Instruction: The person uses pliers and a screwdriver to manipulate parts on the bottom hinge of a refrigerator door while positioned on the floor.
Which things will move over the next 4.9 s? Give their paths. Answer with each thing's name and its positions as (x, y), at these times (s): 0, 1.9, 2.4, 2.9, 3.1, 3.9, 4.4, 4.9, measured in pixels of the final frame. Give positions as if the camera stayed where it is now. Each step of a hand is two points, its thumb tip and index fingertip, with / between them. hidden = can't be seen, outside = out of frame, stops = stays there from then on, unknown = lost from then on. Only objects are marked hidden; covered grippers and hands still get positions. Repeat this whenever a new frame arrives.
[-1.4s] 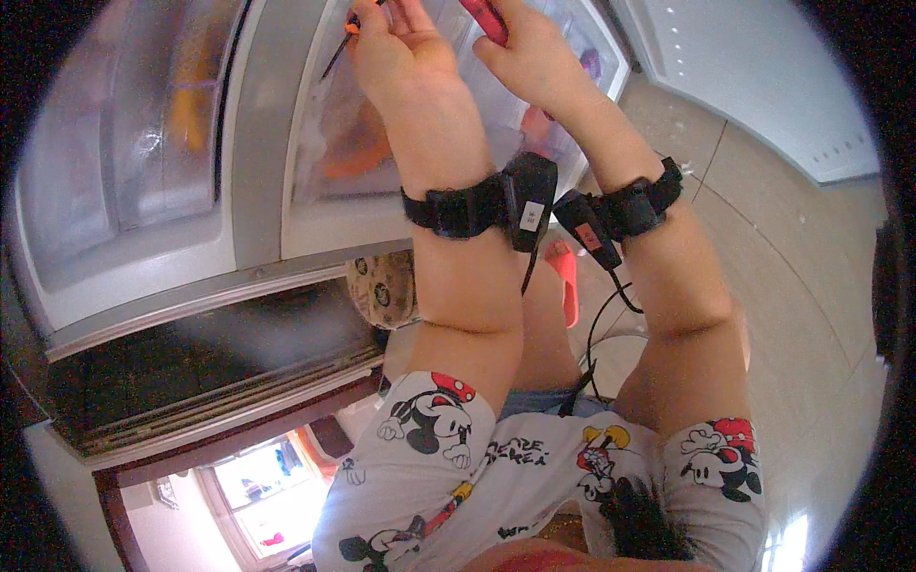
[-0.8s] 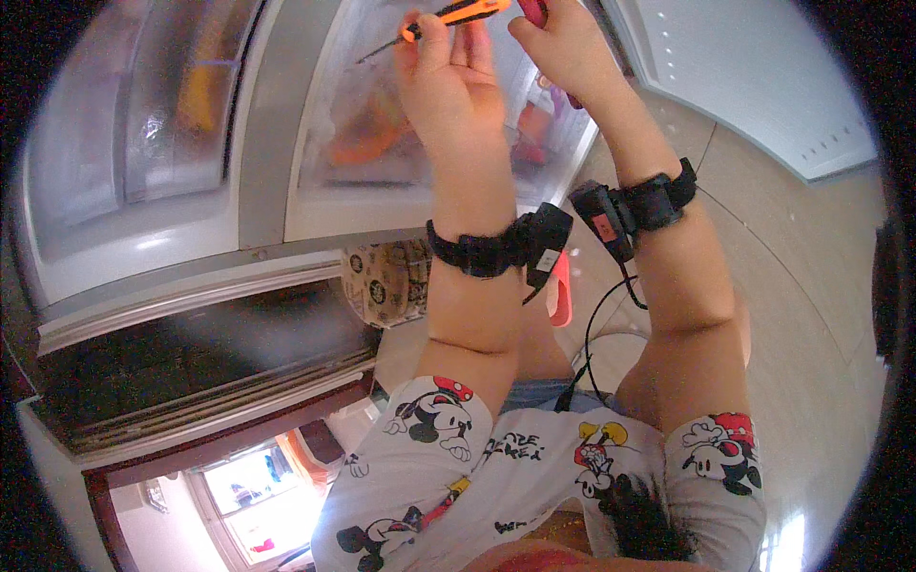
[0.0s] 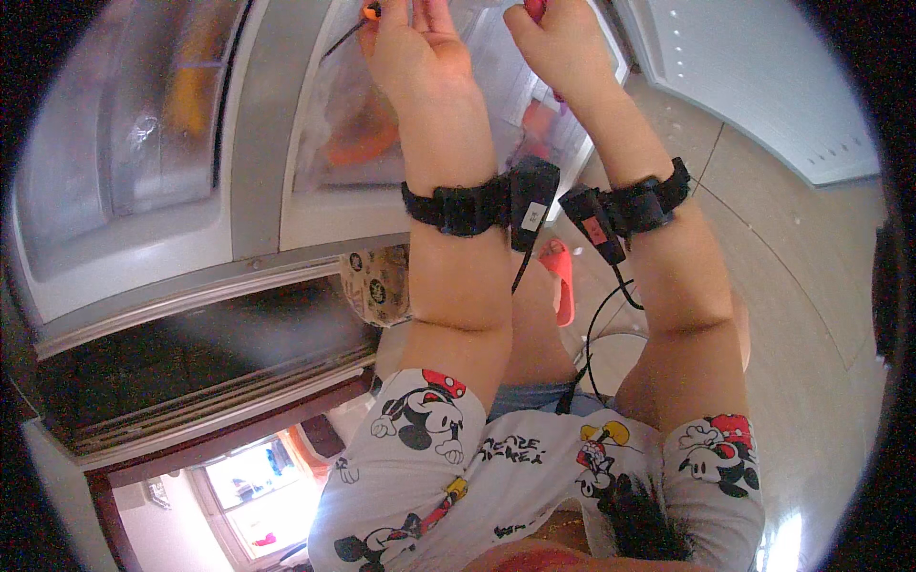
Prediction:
orange and black screwdriver: (371, 11) (376, 24) (363, 29) (373, 29) (363, 29) (360, 25) (368, 21) (378, 24)
red-handled pliers: (535, 9) hidden hidden hidden hidden hidden (491, 29) (496, 30)
left hand: outside (360, 34)/(375, 23) (362, 18)/(377, 10) (367, 21)/(380, 15) (359, 24)/(373, 16) (350, 21)/(365, 11) (354, 21)/(368, 12) (355, 30)/(370, 20)
right hand: (519, 9)/outside (495, 22)/outside (502, 17)/outside (501, 23)/outside (502, 21)/outside (497, 23)/outside (481, 33)/outside (485, 33)/outside

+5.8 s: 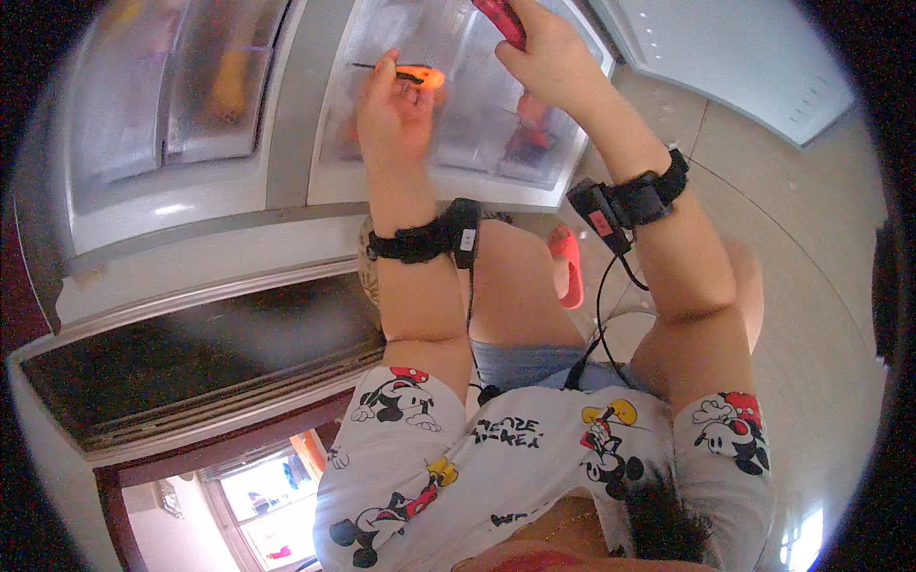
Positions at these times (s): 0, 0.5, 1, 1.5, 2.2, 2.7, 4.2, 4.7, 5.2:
orange and black screwdriver: (406, 73) (413, 104) (395, 136) (362, 144) (365, 148) (419, 104) (431, 92) (392, 115) (389, 114)
red-handled pliers: (502, 20) (572, 31) (572, 71) (514, 85) (464, 132) (477, 131) (481, 120) (443, 160) (446, 156)
left hand: (376, 67)/(389, 59) (391, 88)/(404, 80) (369, 112)/(390, 91) (335, 120)/(363, 85) (343, 120)/(369, 87) (395, 84)/(424, 62) (412, 76)/(433, 53) (382, 81)/(408, 55) (379, 89)/(398, 66)
right hand: (499, 43)/(495, 12) (564, 58)/(558, 20) (562, 100)/(557, 60) (516, 121)/(493, 76) (493, 150)/(446, 96) (505, 146)/(459, 108) (501, 129)/(460, 100) (456, 135)/(438, 114) (452, 156)/(439, 123)

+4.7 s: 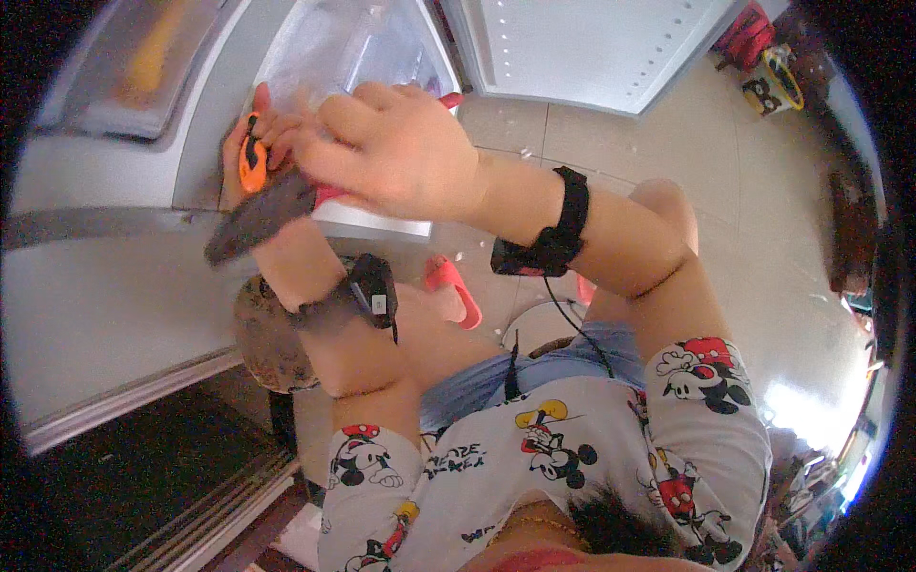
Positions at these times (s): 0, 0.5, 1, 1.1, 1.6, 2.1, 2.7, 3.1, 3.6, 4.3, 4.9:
orange and black screwdriver: (252, 152) (248, 152) (327, 182) (317, 183) (270, 198) (314, 161) (307, 156) (293, 161) (265, 157) (296, 175) (295, 156)
red-handled pliers: (318, 187) (322, 181) (420, 134) (427, 121) (466, 120) (434, 160) (439, 174) (426, 185) (399, 184) (362, 208) (359, 172)
left hand: (246, 112)/(274, 83) (240, 123)/(260, 98) (292, 143)/(313, 121) (295, 144)/(316, 122) (248, 161)/(272, 138) (281, 128)/(297, 113) (275, 123)/(297, 106) (260, 132)/(288, 106) (232, 128)/(264, 91) (262, 149)/(278, 126) (265, 133)/(285, 106)
right hand: (330, 158)/(313, 136) (328, 181)/(315, 144) (406, 162)/(410, 109) (412, 154)/(421, 104) (429, 154)/(438, 127) (408, 194)/(423, 161) (417, 210)/(430, 180) (407, 222)/(420, 186) (380, 224)/(389, 178) (378, 206)/(333, 177) (377, 188)/(346, 155)

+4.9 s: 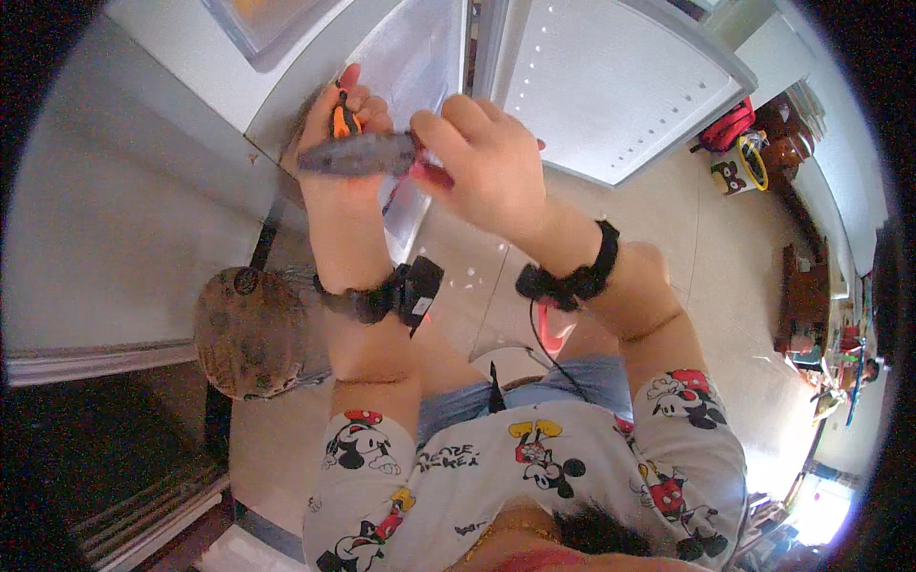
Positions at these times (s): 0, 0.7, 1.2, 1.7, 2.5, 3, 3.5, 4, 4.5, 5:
orange and black screwdriver: (343, 117) (330, 113) (306, 150) (340, 159) (258, 166) (277, 109) (306, 89) (309, 115) (295, 90) (324, 121)
red-handled pliers: (412, 154) (395, 150) (492, 164) (514, 128) (492, 146) (412, 97) (363, 119) (377, 157) (346, 116) (436, 116)
left hand: (329, 81)/(358, 65) (314, 75)/(346, 57) (305, 96)/(341, 81) (335, 105)/(363, 107) (249, 122)/(295, 96) (264, 69)/(269, 72) (289, 42)/(303, 44) (290, 68)/(309, 66) (279, 60)/(299, 55) (307, 76)/(321, 77)
right hand: (415, 178)/(415, 133) (391, 169)/(395, 126) (453, 187)/(478, 128) (472, 136)/(506, 99) (457, 165)/(478, 132) (399, 130)/(407, 78) (362, 136)/(346, 83) (361, 150)/(336, 97) (356, 133)/(351, 95) (417, 142)/(434, 100)

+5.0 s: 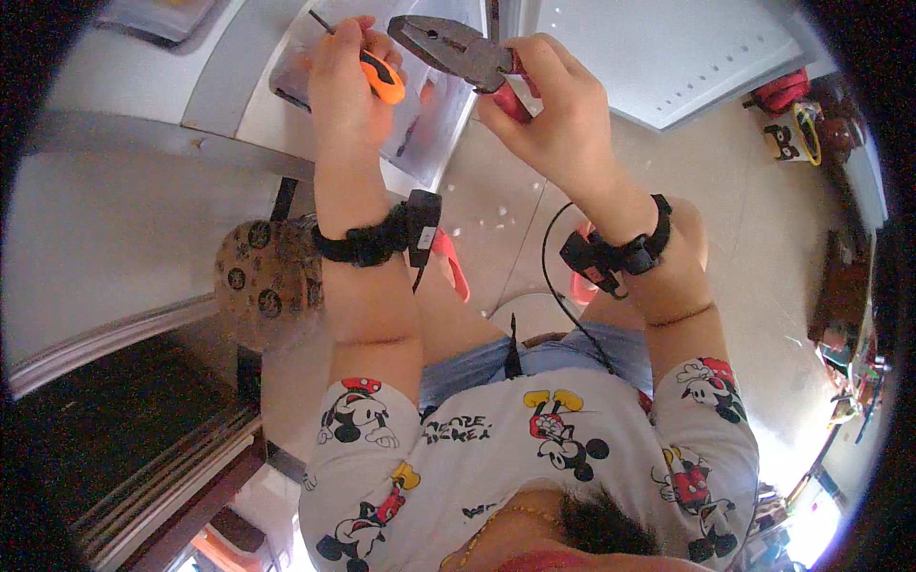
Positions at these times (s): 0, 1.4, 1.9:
orange and black screwdriver: (372, 69) hidden (245, 60)
red-handled pliers: (499, 74) (466, 73) (442, 67)
left hand: (351, 21)/(368, 21) (295, 39)/(319, 38) (284, 25)/(304, 17)
right hand: (476, 100)/(497, 58) (446, 62)/(444, 62) (416, 54)/(411, 47)

